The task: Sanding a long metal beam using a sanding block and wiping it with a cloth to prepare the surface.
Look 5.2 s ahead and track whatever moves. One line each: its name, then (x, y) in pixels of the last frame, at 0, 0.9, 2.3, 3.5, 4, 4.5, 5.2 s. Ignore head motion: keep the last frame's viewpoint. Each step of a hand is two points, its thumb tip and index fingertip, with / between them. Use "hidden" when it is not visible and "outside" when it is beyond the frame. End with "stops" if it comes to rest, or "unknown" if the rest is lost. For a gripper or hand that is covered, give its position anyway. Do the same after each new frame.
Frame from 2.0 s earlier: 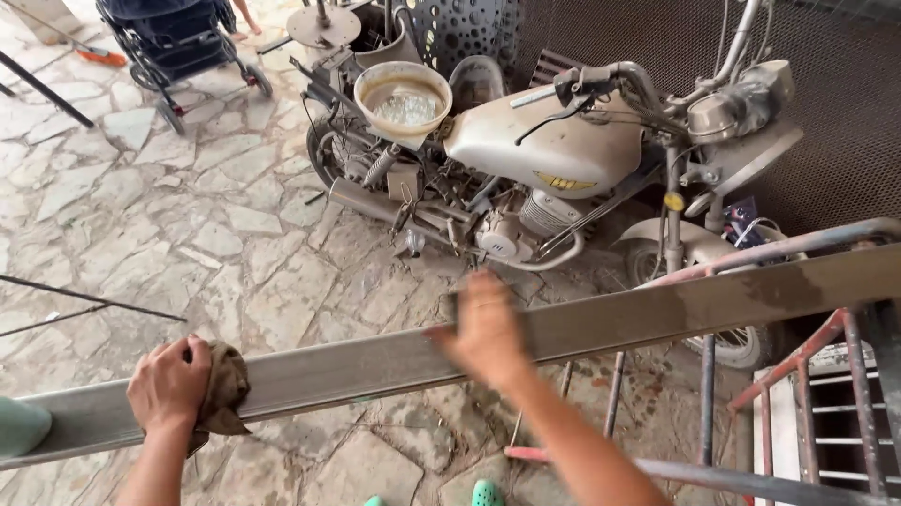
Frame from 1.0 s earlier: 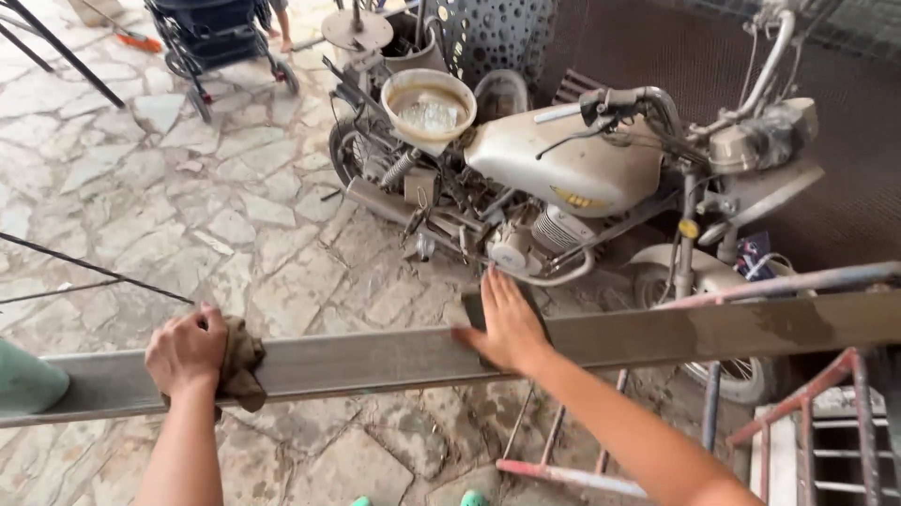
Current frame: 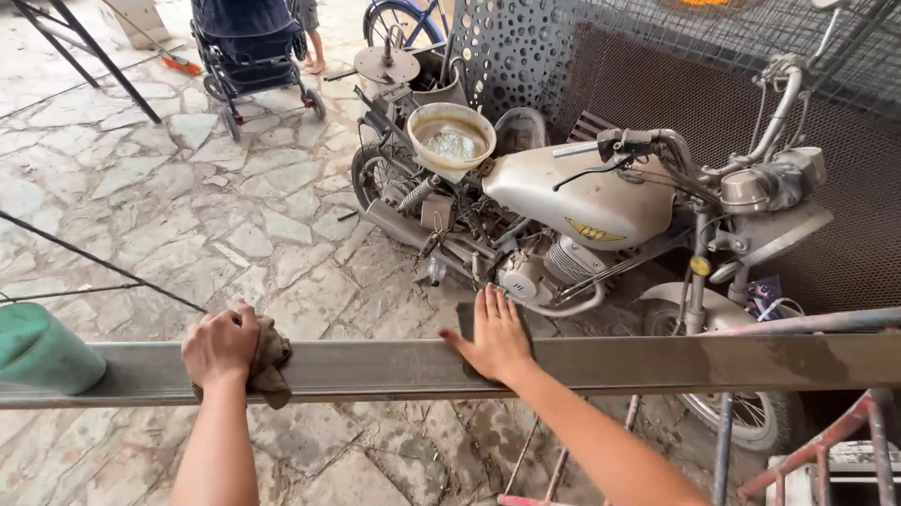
dark sanding block: (494, 336) (464, 336) (500, 360) (504, 343) (475, 370) (519, 377) (486, 370)
dirty brown cloth: (259, 360) (264, 359) (267, 364) (258, 362) (339, 366) stops
left hand: (240, 301)/(238, 322) (245, 304)/(241, 324) (252, 304)/(243, 329) (242, 310)/(233, 325) (364, 321)/(348, 319) (362, 319)/(349, 323) (368, 326)/(351, 327)
right hand: (433, 341)/(472, 294) (409, 320)/(458, 285) (457, 339)/(517, 309) (457, 348)/(496, 302) (432, 392)/(459, 321) (476, 405)/(505, 340) (444, 366)/(488, 319)

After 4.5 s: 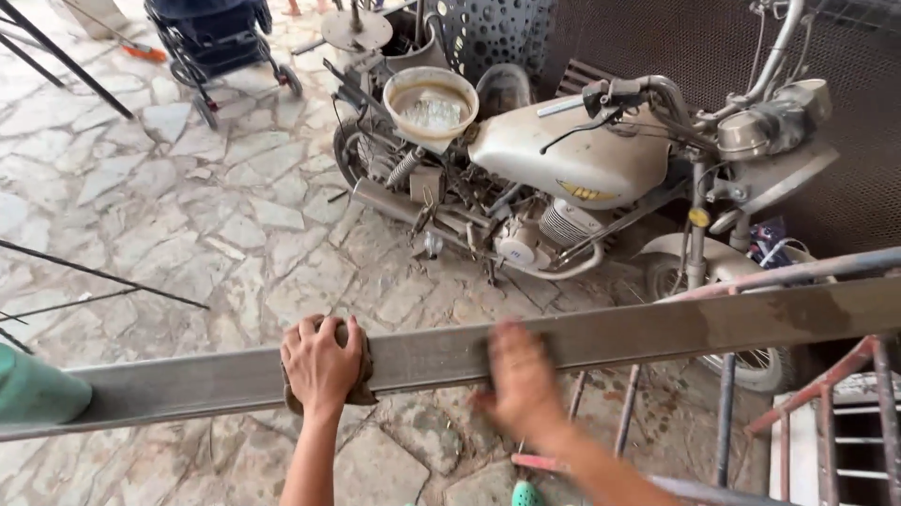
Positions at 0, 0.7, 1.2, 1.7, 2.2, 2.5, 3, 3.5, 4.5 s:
dark sanding block: (517, 363) (483, 359) (491, 356) (503, 361) (516, 347) (488, 354) (474, 351) (450, 351) (485, 370)
right hand: (475, 395)/(500, 327) (440, 359)/(480, 307) (483, 350)/(510, 318) (462, 375)/(499, 310) (481, 368)/(498, 306) (457, 359)/(484, 314) (430, 391)/(448, 321) (416, 391)/(421, 319) (447, 418)/(457, 336)

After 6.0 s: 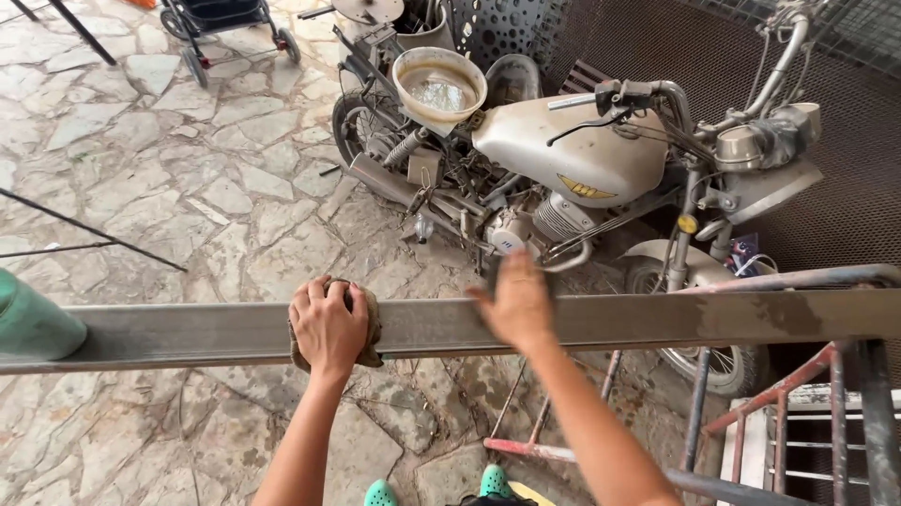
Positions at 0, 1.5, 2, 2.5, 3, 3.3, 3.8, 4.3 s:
dark sanding block: (518, 292) (534, 306) (531, 293) (517, 313) (543, 333) (509, 342) (560, 329) (568, 307)
right hand: (463, 297)/(510, 257) (472, 313)/(515, 266) (476, 303)/(519, 263) (480, 333)/(510, 279) (488, 358)/(527, 295) (463, 358)/(496, 294) (495, 336)/(541, 285) (505, 309)/(554, 266)

